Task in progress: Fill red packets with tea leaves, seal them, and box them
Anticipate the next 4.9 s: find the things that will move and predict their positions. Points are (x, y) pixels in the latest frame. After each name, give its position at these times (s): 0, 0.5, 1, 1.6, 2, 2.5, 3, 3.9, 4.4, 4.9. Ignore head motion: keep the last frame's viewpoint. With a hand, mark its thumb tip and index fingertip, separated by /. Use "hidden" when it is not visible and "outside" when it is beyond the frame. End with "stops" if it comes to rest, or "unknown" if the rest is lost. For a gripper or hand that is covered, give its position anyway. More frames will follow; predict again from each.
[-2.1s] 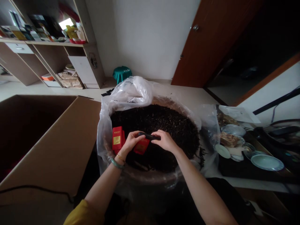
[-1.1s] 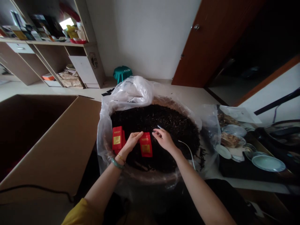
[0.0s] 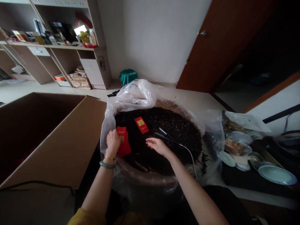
red tea packet with gold label: (122, 139) (143, 144) (145, 148) (146, 145) (148, 141) (148, 143) (147, 141) (126, 130) (129, 131) (129, 132)
left hand: (119, 135)/(118, 132) (144, 138)/(143, 136) (145, 144)/(145, 141) (144, 149)/(146, 137) (146, 146)/(148, 136) (147, 147)/(148, 135) (144, 145)/(148, 136) (130, 131)/(124, 126) (132, 133)/(128, 127) (134, 134)/(130, 127)
right hand: (147, 144)/(144, 140) (150, 137)/(148, 127) (149, 141)/(151, 143) (143, 144)/(143, 146) (149, 136)/(145, 138) (149, 136)/(144, 140) unknown

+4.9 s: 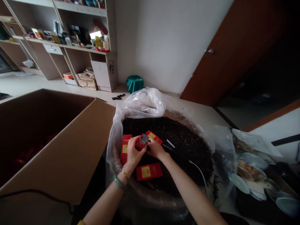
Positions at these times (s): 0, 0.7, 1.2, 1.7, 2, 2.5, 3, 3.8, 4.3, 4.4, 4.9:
red tea packet with gold label: (142, 142) (144, 144) (143, 144) (143, 144) (144, 144) (143, 144) (144, 145) (149, 151) (150, 153) (151, 153) (153, 152)
left hand: (144, 144)/(141, 137) (146, 147)/(144, 139) (146, 148)/(143, 138) (146, 147)/(143, 137) (146, 147)/(143, 138) (146, 148)/(143, 138) (148, 150)/(144, 137) (153, 157)/(149, 143) (154, 160)/(149, 152) (154, 162)/(150, 152) (157, 164)/(154, 152)
right hand: (148, 151)/(143, 144) (155, 144)/(153, 139) (150, 142)/(143, 133) (153, 159)/(149, 147) (154, 151)/(150, 148) (149, 141)/(145, 134) (147, 149)/(144, 142) (151, 142)/(148, 142) (153, 154)/(153, 155) (154, 148)/(155, 152) (156, 146)/(161, 151)

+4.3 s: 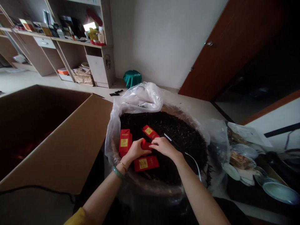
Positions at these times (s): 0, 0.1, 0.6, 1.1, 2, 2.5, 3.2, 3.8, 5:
left hand: (151, 152)/(146, 145) (150, 154)/(147, 145) (153, 156)/(151, 145) (153, 152)/(151, 142) (152, 159)/(150, 152) (152, 156)/(150, 148) (150, 147)/(146, 140) (151, 151)/(148, 143) (149, 144)/(146, 140)
right hand: (149, 147)/(149, 148) (151, 141)/(151, 145) (152, 139)/(157, 144) (149, 143)/(149, 138) (155, 151)/(150, 149) (154, 147)/(150, 146) (159, 142)/(156, 139) (151, 152)/(145, 148) (151, 143)/(151, 146)

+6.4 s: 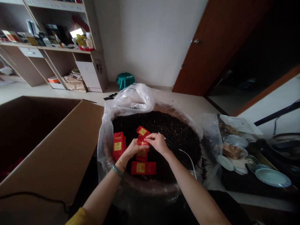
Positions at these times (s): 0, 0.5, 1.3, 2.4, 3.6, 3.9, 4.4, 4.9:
black handheld heat sealer: (169, 142) (161, 140) (151, 141) (149, 140) (164, 137) (166, 141) stops
left hand: (150, 149)/(147, 146) (148, 143)/(148, 141) (151, 150)/(149, 146) (151, 149)/(149, 147) (145, 139)/(144, 140) (145, 139)/(146, 142) (142, 136)/(141, 139) (140, 136)/(140, 136)
right hand: (144, 139)/(144, 140) (161, 142)/(161, 134) (151, 149)/(147, 137) (150, 144)/(148, 139) (165, 140)/(165, 134) (152, 139)/(150, 137) (150, 132)/(150, 132) (150, 130)/(148, 130)

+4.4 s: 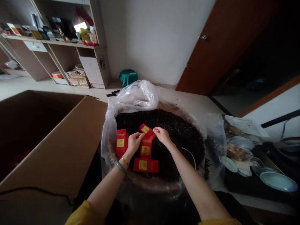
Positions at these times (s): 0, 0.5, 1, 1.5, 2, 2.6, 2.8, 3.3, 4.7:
red tea packet with gold label: (147, 131) (146, 131) (144, 144) (51, 128) hidden hidden hidden hidden hidden
red tea packet with gold label: (146, 148) (145, 141) (144, 146) (49, 124) hidden hidden hidden hidden hidden
red tea packet with gold label: (146, 166) (146, 166) (146, 166) (143, 167) (138, 167) (142, 152) (144, 151) (146, 153) (145, 157)
left hand: (145, 134)/(144, 137) (144, 134)/(143, 134) (141, 132)/(141, 133) (29, 141)/(20, 145) (83, 140)/(83, 135) (140, 150)/(137, 147) (142, 153)/(139, 149) (146, 155)/(143, 151) (143, 156)/(143, 152)
right hand: (153, 130)/(152, 130) (153, 128)/(151, 128) (155, 133)/(151, 131) (144, 159)/(141, 154) (140, 160)/(139, 161) (152, 151)/(155, 143) (154, 150)/(160, 142) (157, 150)/(159, 144) (155, 150)/(157, 148)

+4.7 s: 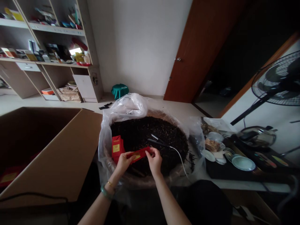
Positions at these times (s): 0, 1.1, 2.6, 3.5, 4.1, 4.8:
red tea packet with gold label: (138, 155) (137, 154) (135, 152) (127, 145) (127, 146) (133, 143)
left hand: (137, 156)/(137, 153) (132, 153)/(129, 143) (140, 158)/(140, 148) (132, 149)/(129, 142) (132, 148)/(128, 141) (137, 146)/(133, 139)
right hand: (147, 150)/(149, 149) (142, 152)/(141, 152) (140, 145)/(136, 160) (126, 143)/(123, 134) (129, 141)/(127, 139) (135, 135)/(135, 130)

